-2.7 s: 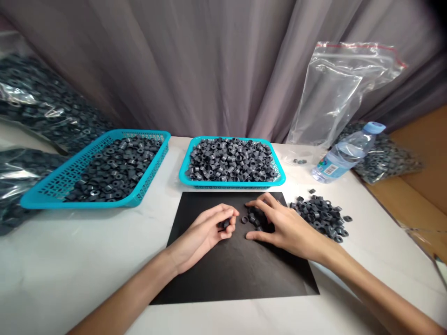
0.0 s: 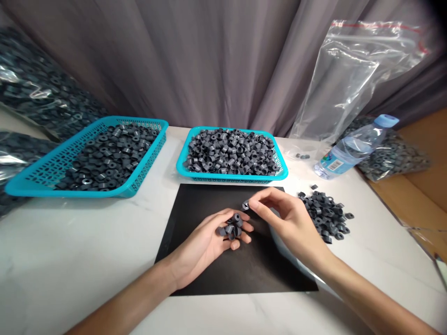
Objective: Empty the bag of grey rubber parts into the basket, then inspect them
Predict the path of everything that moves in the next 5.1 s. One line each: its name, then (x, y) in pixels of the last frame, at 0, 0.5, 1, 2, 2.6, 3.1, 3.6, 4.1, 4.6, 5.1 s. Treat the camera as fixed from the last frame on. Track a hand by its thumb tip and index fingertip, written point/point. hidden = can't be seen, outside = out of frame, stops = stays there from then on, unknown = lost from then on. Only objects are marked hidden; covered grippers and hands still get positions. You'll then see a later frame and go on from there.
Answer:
first handful of grey rubber parts: (231, 228) (232, 231) (233, 230) (230, 230) (232, 239) (243, 239) (233, 237) (233, 232) stops
left hand: (234, 209)/(248, 218) (242, 213)/(249, 224) (244, 215)/(253, 221) (237, 216)/(246, 221) (236, 217)/(251, 224) (237, 220)/(248, 220) (237, 216)/(243, 228) (232, 212)/(242, 220) (233, 213)/(249, 223) (232, 214)/(250, 220)
right hand: (250, 203)/(250, 209) (246, 209)/(247, 217) (254, 202)/(254, 209) (240, 235)/(235, 230) (233, 237)/(231, 242) (231, 240)/(237, 248) (234, 233)/(238, 244) (244, 226)/(247, 232) (253, 211)/(253, 218) (258, 206)/(259, 210)

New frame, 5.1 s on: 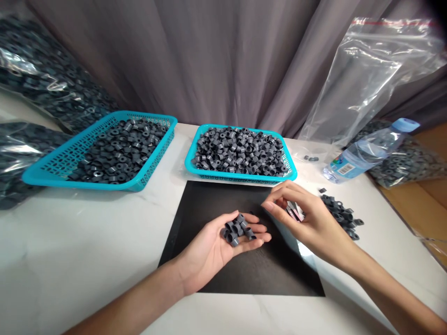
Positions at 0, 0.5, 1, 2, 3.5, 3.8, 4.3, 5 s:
first handful of grey rubber parts: (237, 230) (233, 230) (228, 230) (222, 236) (310, 150) stops
left hand: (239, 212)/(257, 219) (238, 213)/(249, 223) (235, 210)/(245, 220) (245, 215)/(246, 230) outside (284, 112)/(275, 115) (264, 143)/(262, 146) (251, 116)/(247, 127)
right hand: (267, 205)/(267, 210) (261, 210)/(259, 211) (251, 221)/(248, 218) (258, 199)/(251, 210) (240, 198)/(239, 204) (244, 206)/(242, 212) (244, 208)/(242, 215) (249, 204)/(247, 215)

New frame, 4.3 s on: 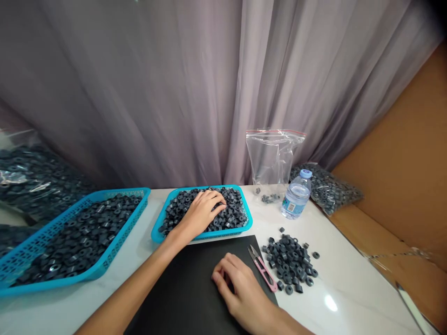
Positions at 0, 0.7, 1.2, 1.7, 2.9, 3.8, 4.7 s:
second handful of grey rubber parts: hidden (206, 202) (215, 270) (216, 275) (218, 272) (218, 280) (218, 279)
left hand: (227, 205)/(227, 207) (209, 193)/(207, 201) (224, 255)/(222, 265) (223, 252)/(228, 264) (214, 255)/(232, 256) (222, 259)/(238, 264) (224, 262)/(231, 266)
right hand: (217, 274)/(216, 284) (219, 270)/(220, 283) (225, 267)/(221, 256) (230, 262)/(224, 253) (235, 256)/(231, 257) (229, 264)/(228, 257) (228, 278)/(225, 280)

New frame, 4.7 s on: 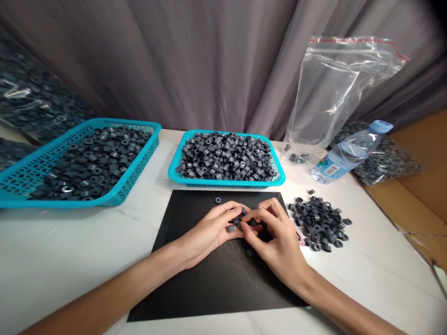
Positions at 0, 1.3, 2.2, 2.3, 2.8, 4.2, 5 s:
second handful of grey rubber parts: (237, 222) (237, 227) (240, 230) (240, 229) (243, 236) (245, 228) (242, 229)
single dark grey rubber part: (249, 252) (249, 252) (249, 252) (249, 252) (249, 252) (267, 234) (263, 225)
left hand: (244, 208)/(252, 212) (246, 212)/(251, 217) (241, 192)/(253, 223) (241, 192)/(254, 223) (244, 194)/(253, 228) (264, 234)/(264, 230) (265, 237)/(262, 229)
right hand: (247, 223)/(244, 224) (244, 228)/(246, 230) (323, 210)/(333, 216) (318, 216)/(330, 218) (240, 231)/(241, 232) (270, 239)/(273, 237) (269, 231)/(264, 227)

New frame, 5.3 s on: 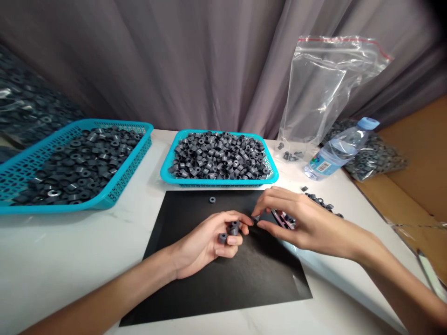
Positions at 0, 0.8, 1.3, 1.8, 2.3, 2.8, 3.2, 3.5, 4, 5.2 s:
second handful of grey rubber parts: (231, 231) (229, 238) (229, 237) (195, 236) (203, 230) (210, 231) (210, 231) (207, 232) (208, 230) (208, 239)
left hand: (242, 216)/(251, 225) (239, 206)/(260, 228) (238, 206)/(259, 230) (212, 210)/(199, 230) (207, 208)/(220, 208) (210, 200)/(235, 207) (206, 196)/(238, 210) (219, 211)/(232, 213) (218, 211)/(237, 213) (232, 226)/(242, 213)
right hand: (263, 223)/(256, 221) (259, 227)/(252, 222) (259, 208)/(253, 214) (217, 215)/(199, 205) (222, 201)/(216, 200) (223, 213)/(215, 217) (247, 187)/(243, 188) (245, 199)/(240, 204) stops

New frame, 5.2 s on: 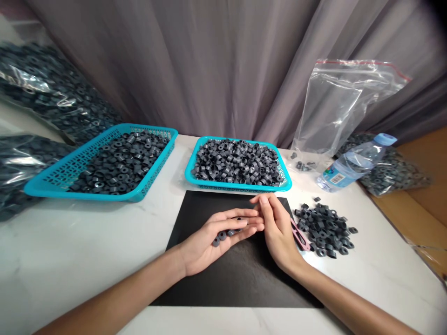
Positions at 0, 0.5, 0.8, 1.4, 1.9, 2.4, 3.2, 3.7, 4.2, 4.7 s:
left hand: (248, 224)/(258, 213) (232, 199)/(258, 212) (236, 207)/(255, 211) (238, 214)/(254, 213) (236, 212)/(250, 217) (238, 212)/(247, 220) (235, 206)/(246, 209) (233, 199)/(254, 207) (245, 212)/(256, 207) (254, 229)/(260, 207)
right hand: (263, 198)/(253, 206) (263, 198)/(254, 204) (265, 198)/(254, 205) (264, 199)/(254, 204) (264, 198)/(253, 204) (261, 200)/(252, 207) (251, 209)/(249, 223) (258, 208)/(247, 220) (261, 207)/(250, 213) (265, 205)/(255, 213)

